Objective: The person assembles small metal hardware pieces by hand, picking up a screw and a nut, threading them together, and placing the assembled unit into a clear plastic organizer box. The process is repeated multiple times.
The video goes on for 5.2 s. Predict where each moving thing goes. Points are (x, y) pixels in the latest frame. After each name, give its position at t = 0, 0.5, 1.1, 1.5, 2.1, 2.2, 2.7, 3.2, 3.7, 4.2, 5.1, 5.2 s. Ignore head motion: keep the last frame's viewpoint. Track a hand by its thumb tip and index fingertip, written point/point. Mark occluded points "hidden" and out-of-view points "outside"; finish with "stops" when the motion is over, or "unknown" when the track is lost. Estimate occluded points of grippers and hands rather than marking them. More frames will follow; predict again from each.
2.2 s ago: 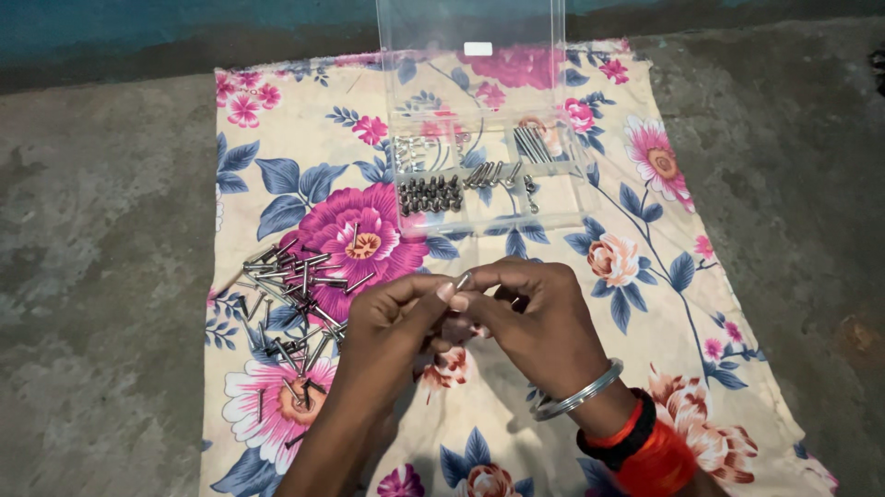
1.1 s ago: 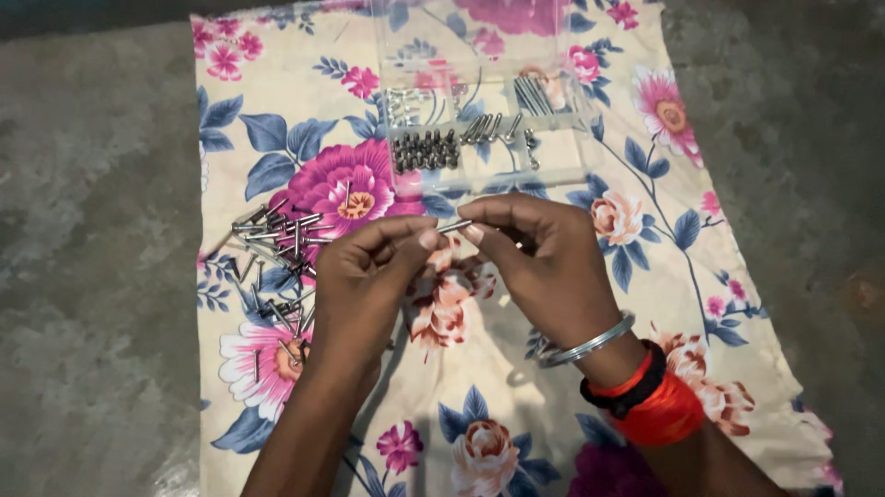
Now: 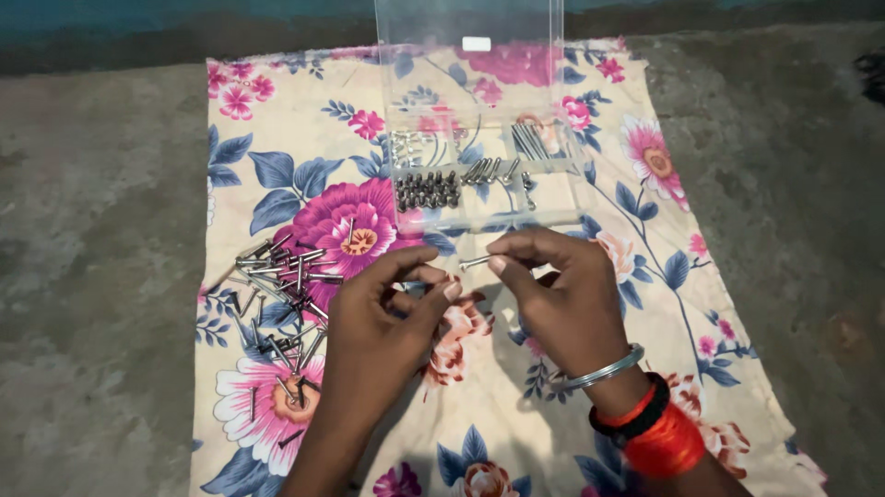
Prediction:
long silver screw: (477, 261) (524, 190) (512, 174) stops
silver screw with round head: hidden hidden hidden hidden hidden hidden hidden hidden hidden (454, 294) (475, 296) (478, 300)
left hand: (453, 295)/(442, 259) (456, 300)/(445, 273) (469, 306)/(450, 278) (470, 307)/(449, 280) (362, 258)/(354, 241) (299, 247)/(289, 236) (301, 286)/(284, 291) (388, 332)/(357, 325) (390, 313)/(378, 310) (433, 284)/(444, 280) (465, 343)/(466, 293) (467, 352)/(467, 300)
right hand: (496, 263)/(494, 252) (531, 190)/(531, 181) (529, 171)/(520, 164) (525, 175)/(517, 155) (536, 252)/(551, 238) (541, 307)/(536, 294) (510, 317)/(508, 300) (480, 322)/(481, 310) (461, 330)/(461, 315) (476, 299)/(465, 285) (485, 294)/(481, 288) (487, 294)/(485, 289)

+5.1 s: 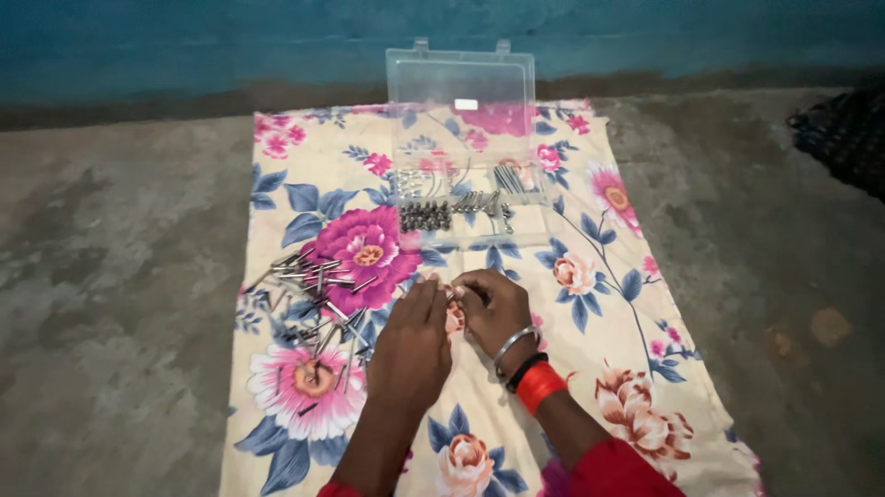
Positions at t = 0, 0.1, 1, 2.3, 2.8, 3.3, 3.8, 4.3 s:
silver screw with round head: (451, 291) (453, 295) (456, 302) (429, 273) (426, 274) (421, 279) (424, 276) (411, 284)
left hand: (441, 328)/(442, 287) (443, 336)/(443, 293) (448, 335)/(448, 298) (417, 286)/(420, 259) (408, 283)/(417, 266) (414, 289)/(418, 270) (419, 290)/(425, 279) (414, 292)/(419, 274)
right hand: (461, 292)/(457, 287) (462, 292)/(461, 288) (465, 296)/(464, 292) (454, 275)/(436, 279) (455, 271)/(444, 269) (446, 279)/(434, 283) (437, 284)/(431, 269) (435, 283)/(429, 272)

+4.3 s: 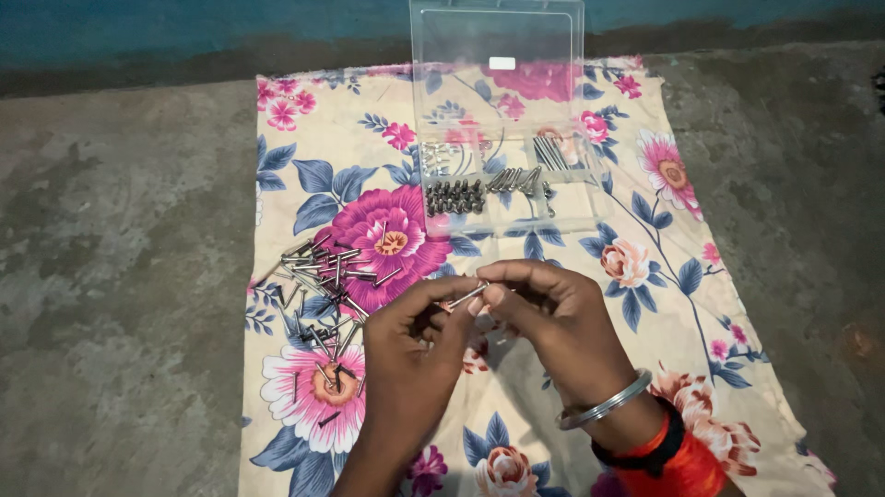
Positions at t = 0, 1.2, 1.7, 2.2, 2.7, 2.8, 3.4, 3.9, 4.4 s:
silver screw with round head: (467, 295) (459, 296) (497, 276) (548, 200) (547, 214) (546, 217) (549, 216) (552, 223) (556, 232)
left hand: (473, 308)/(478, 286) (473, 306)/(469, 299) (474, 322)/(463, 286) (472, 317)/(450, 286) (466, 319)/(446, 285) (469, 319)/(448, 283) (461, 317)/(440, 281) (305, 257)/(290, 241) (268, 270)/(254, 258)
right hand: (496, 295)/(485, 279) (481, 302)/(471, 290) (513, 269)/(507, 258) (556, 204)/(557, 191) (565, 215)/(552, 205) (560, 220)/(547, 210) (560, 226)/(547, 208) (561, 238)/(552, 222) (575, 260)/(571, 236)

